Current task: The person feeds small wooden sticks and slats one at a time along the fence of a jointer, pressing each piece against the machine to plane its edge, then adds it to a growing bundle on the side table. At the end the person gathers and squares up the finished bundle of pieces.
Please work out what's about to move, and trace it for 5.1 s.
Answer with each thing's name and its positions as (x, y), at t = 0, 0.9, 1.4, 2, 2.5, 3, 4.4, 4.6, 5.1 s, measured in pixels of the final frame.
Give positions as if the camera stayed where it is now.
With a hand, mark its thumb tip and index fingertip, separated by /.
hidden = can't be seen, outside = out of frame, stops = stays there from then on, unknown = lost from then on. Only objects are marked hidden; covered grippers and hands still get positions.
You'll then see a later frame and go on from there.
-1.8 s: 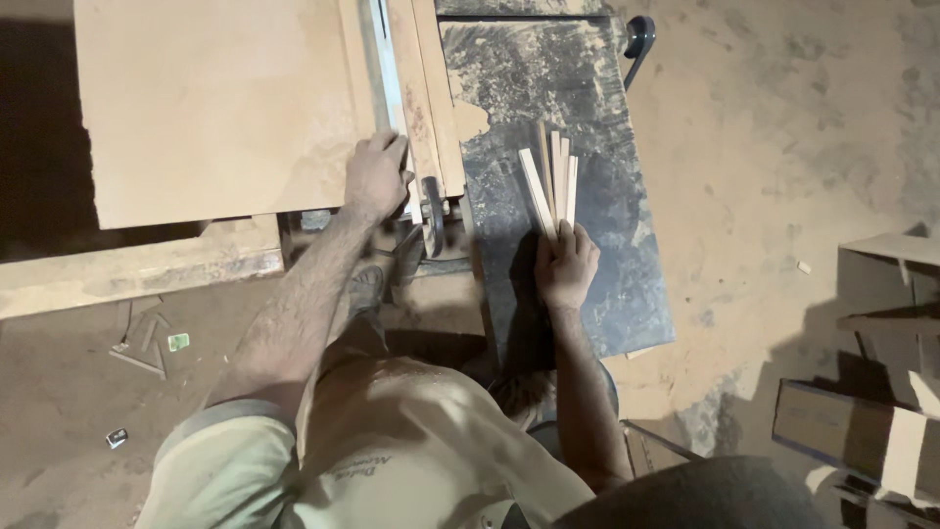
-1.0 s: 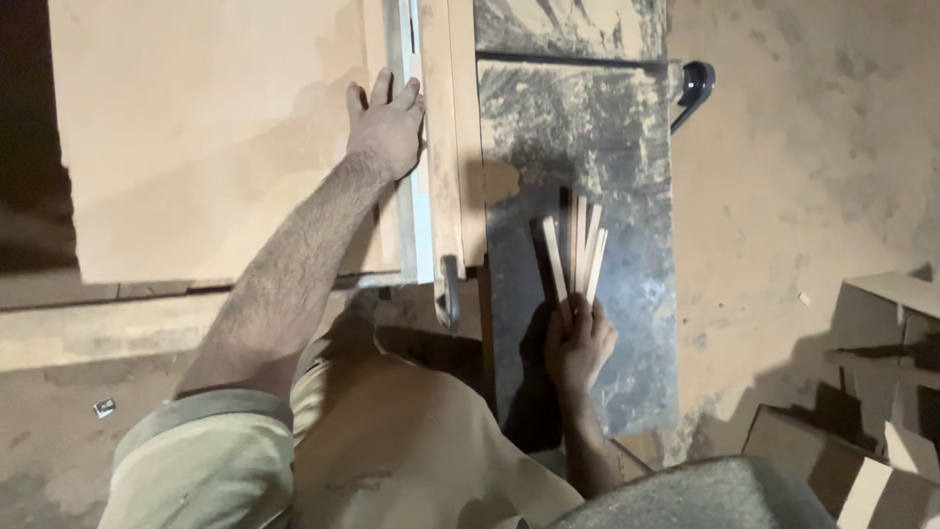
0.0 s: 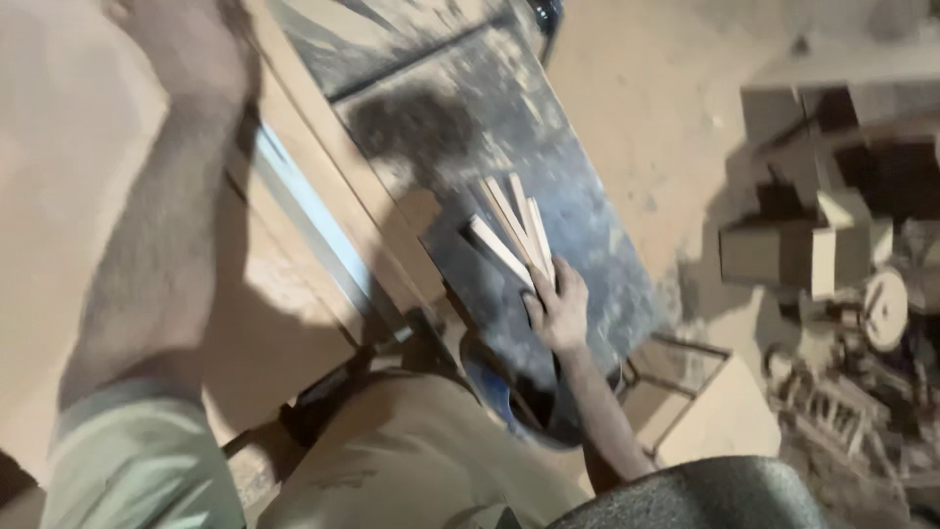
bundle of thin wooden sticks: (515, 232) (502, 225) (507, 220) (509, 221) (512, 223) (507, 232) (500, 211) stops
pale wooden stick: (297, 153) (356, 251) (362, 254) (328, 186) (275, 106) hidden (378, 258) (375, 256) (346, 211)
left hand: (220, 5)/outside (364, 260)/(363, 240) (369, 262)/(353, 239) (345, 212)/(314, 171) (291, 138)/(254, 88) (321, 49)/(314, 53) (378, 250)/(360, 240) (369, 250)/(355, 231) (353, 235)/(333, 201)
right hand: (525, 294)/(534, 265) (505, 273)/(509, 246) (518, 261)/(521, 240) (526, 265)/(530, 242) (533, 277)/(540, 249) (532, 286)/(548, 253) (507, 249)/(518, 219) (511, 250)/(520, 223) (513, 259)/(523, 231)

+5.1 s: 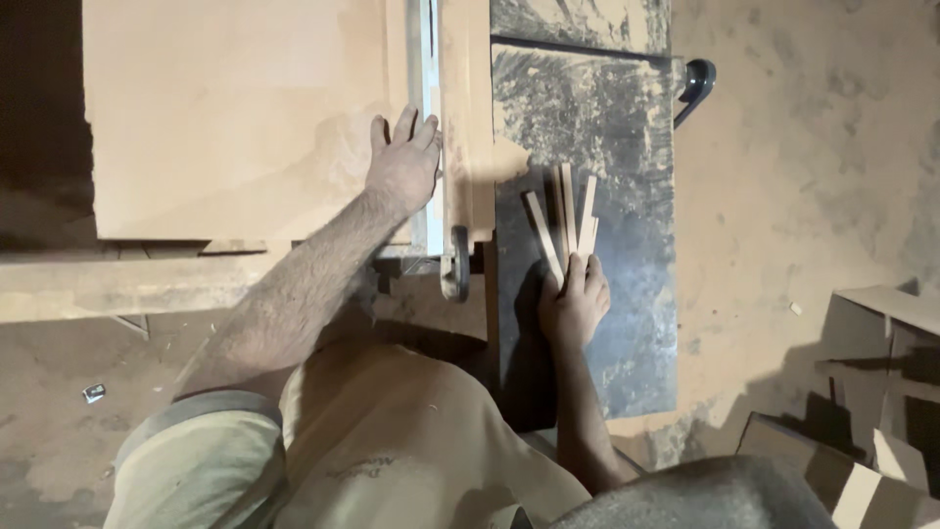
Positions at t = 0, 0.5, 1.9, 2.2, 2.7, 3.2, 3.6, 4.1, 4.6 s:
bundle of thin wooden sticks: (566, 225) (565, 224) (564, 230) (563, 226) (561, 218) (559, 224) (555, 230) (555, 243) (542, 249)
pale wooden stick: (438, 147) (436, 69) hidden hidden hidden hidden hidden hidden hidden
pale wooden stick: hidden hidden (540, 263) (453, 215) (439, 198) (439, 153) (434, 72) hidden hidden
left hand: (430, 170)/(433, 134) (427, 74)/(430, 36) (513, 277)/(518, 265) (449, 229)/(449, 225) (435, 199)/(432, 181) (425, 170)/(432, 127) (426, 84)/(429, 39) unknown
right hand: (552, 275)/(576, 255) (556, 287)/(579, 265) (528, 316)/(540, 313) (502, 294)/(520, 272) (550, 261)/(564, 244) (549, 274)/(565, 254) (549, 288)/(563, 269) (545, 299)/(563, 278) (554, 305)/(565, 301)

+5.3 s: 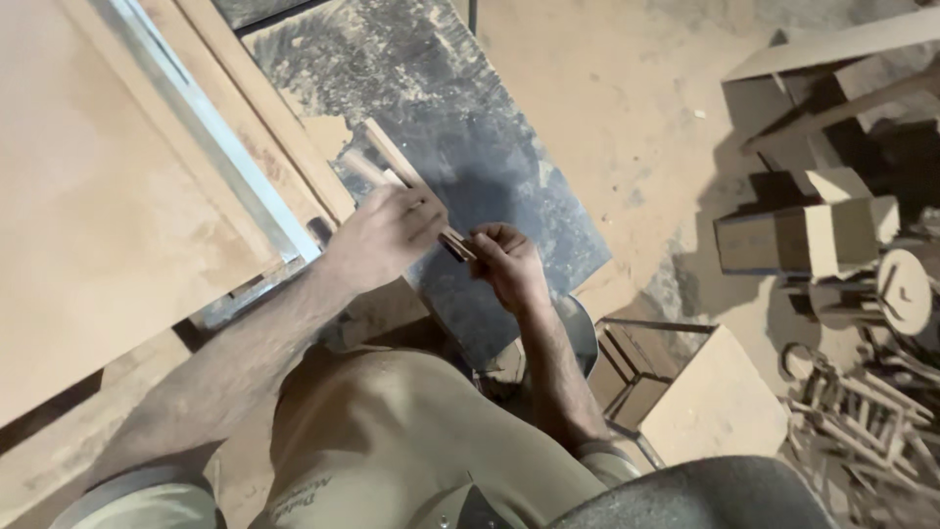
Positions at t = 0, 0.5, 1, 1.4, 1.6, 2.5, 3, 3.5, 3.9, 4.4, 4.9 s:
bundle of thin wooden sticks: (407, 184) (403, 164) (406, 171) (403, 169) (401, 167) (406, 166) (403, 164) (410, 173) (403, 174) (399, 156) (397, 155)
tan wooden stick: hidden (266, 218) (277, 196) (278, 183) (277, 182) (227, 92) (186, 34) hidden hidden hidden hidden
tan wooden stick: hidden hidden hidden hidden hidden hidden hidden hidden (340, 202) (283, 174) (278, 167)
left hand: (424, 231)/(433, 210) (245, 200)/(230, 185) (272, 187)/(270, 180) (306, 220)/(272, 183) (305, 216)/(274, 177) (243, 125)/(208, 76) (196, 64)/(158, 8) (159, 8)/outside (341, 225)/(344, 216) (287, 182)/(281, 186) (279, 183)/(271, 161)
right hand: (483, 235)/(476, 236) (426, 210)/(428, 181) (424, 214)/(429, 188) (429, 212)/(431, 197) (430, 216)/(427, 203) (436, 214)/(441, 199) (436, 215)/(438, 198) (447, 225)/(452, 214) (374, 257)/(379, 242) (429, 207)/(433, 191) (430, 206)/(433, 191)

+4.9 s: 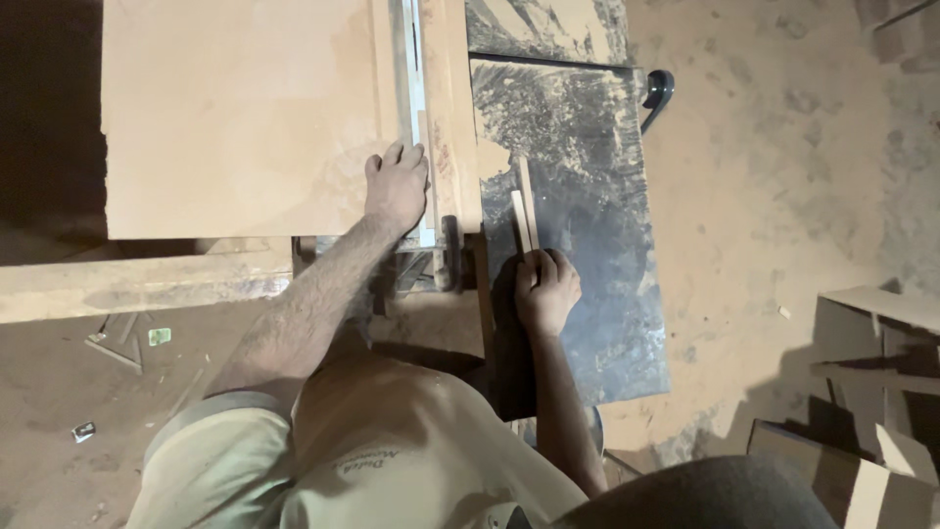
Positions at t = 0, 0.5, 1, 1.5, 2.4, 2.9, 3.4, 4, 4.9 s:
bundle of thin wooden sticks: (524, 210) (524, 223) (519, 212) (517, 210) (515, 216) (516, 216) (514, 216) (512, 216) (507, 217)
tan wooden stick: (426, 169) (421, 98) (401, 185) (387, 252) (389, 282) (384, 278) (379, 252) (431, 168) (427, 106)
left hand: (420, 181)/(423, 161) (420, 113)/(418, 91) (395, 213)/(393, 202) (369, 278)/(385, 250) (368, 304)/(388, 287) (365, 300)/(383, 284) (369, 271)/(382, 240) (429, 189)/(430, 176) (426, 130)/(423, 97)

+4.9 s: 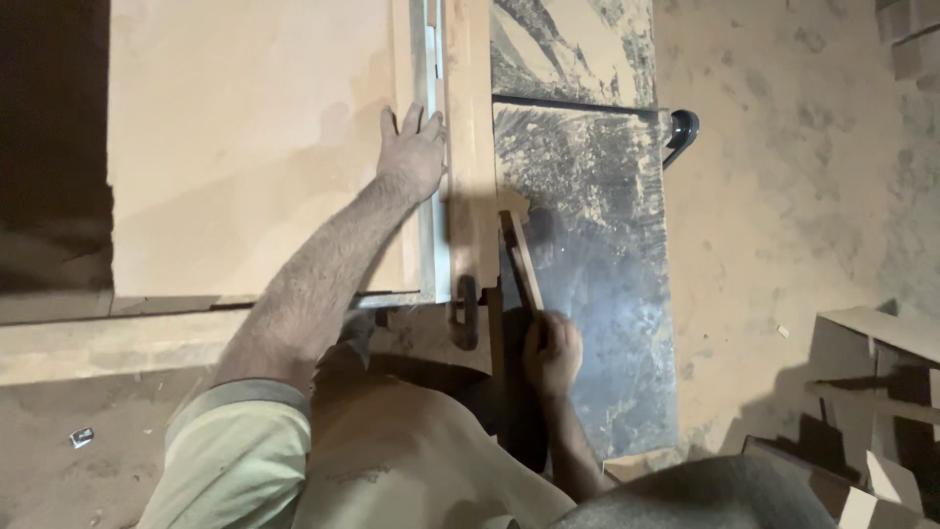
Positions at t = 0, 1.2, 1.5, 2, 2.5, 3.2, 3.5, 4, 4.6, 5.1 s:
bundle of thin wooden sticks: (521, 264) (541, 285) (527, 248) (549, 292) (540, 289) (524, 289) (521, 287) (518, 295) (532, 291) (433, 220)
pale wooden stick: hidden hidden hidden (427, 234) (428, 228) (437, 224) (435, 173) (432, 115) (435, 9) hidden
left hand: (441, 168)/(439, 133) (453, 36)/(456, 5) (513, 296)/(518, 262) (437, 246)/(424, 226) (426, 222)/(424, 215) (435, 262)/(427, 216) (433, 209)/(426, 163) (432, 136)/(422, 95) outside (425, 254)/(429, 216)
right hand: (536, 323)/(538, 314) (535, 343)/(538, 340) (508, 322)/(495, 313) (556, 348)/(545, 343) (547, 337)/(536, 329) (527, 348)/(533, 340) (527, 346)/(531, 337) (526, 351)/(532, 341) (538, 344)/(545, 330) (435, 278)/(440, 269)

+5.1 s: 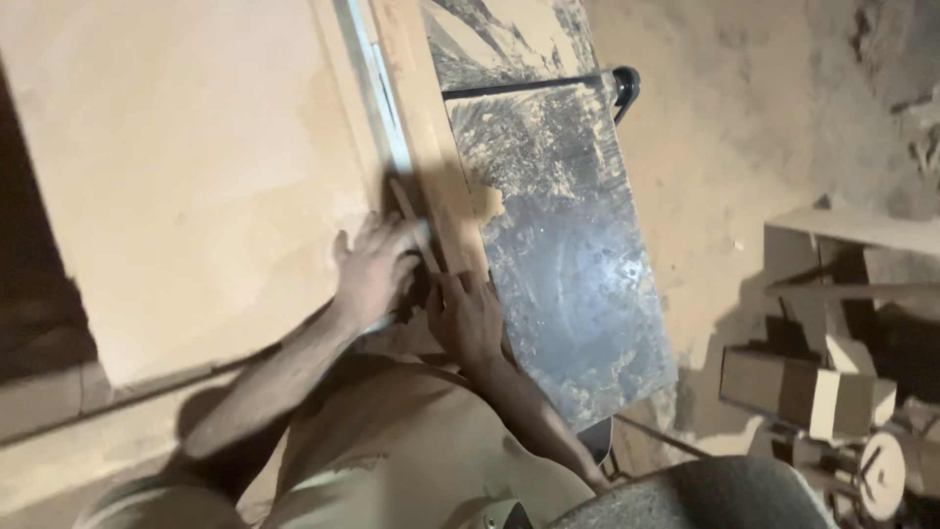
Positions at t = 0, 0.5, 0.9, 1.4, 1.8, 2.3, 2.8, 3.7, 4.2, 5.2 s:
bundle of thin wooden sticks: (416, 228) (414, 212) (408, 188) (390, 116) (376, 61) hidden hidden hidden hidden hidden
left hand: (413, 260)/(407, 222) (426, 239)/(413, 196) (419, 224)/(404, 176) (400, 150)/(383, 104) (381, 90)/(365, 39) unknown
right hand: (431, 283)/(434, 273) (540, 345)/(557, 331) (539, 343)/(548, 331) (533, 333)/(540, 317) (534, 338)/(545, 320) (531, 341)/(548, 324) (485, 347)/(506, 334) (547, 462)/(546, 466) (508, 422)/(504, 433) (470, 430)/(463, 439)

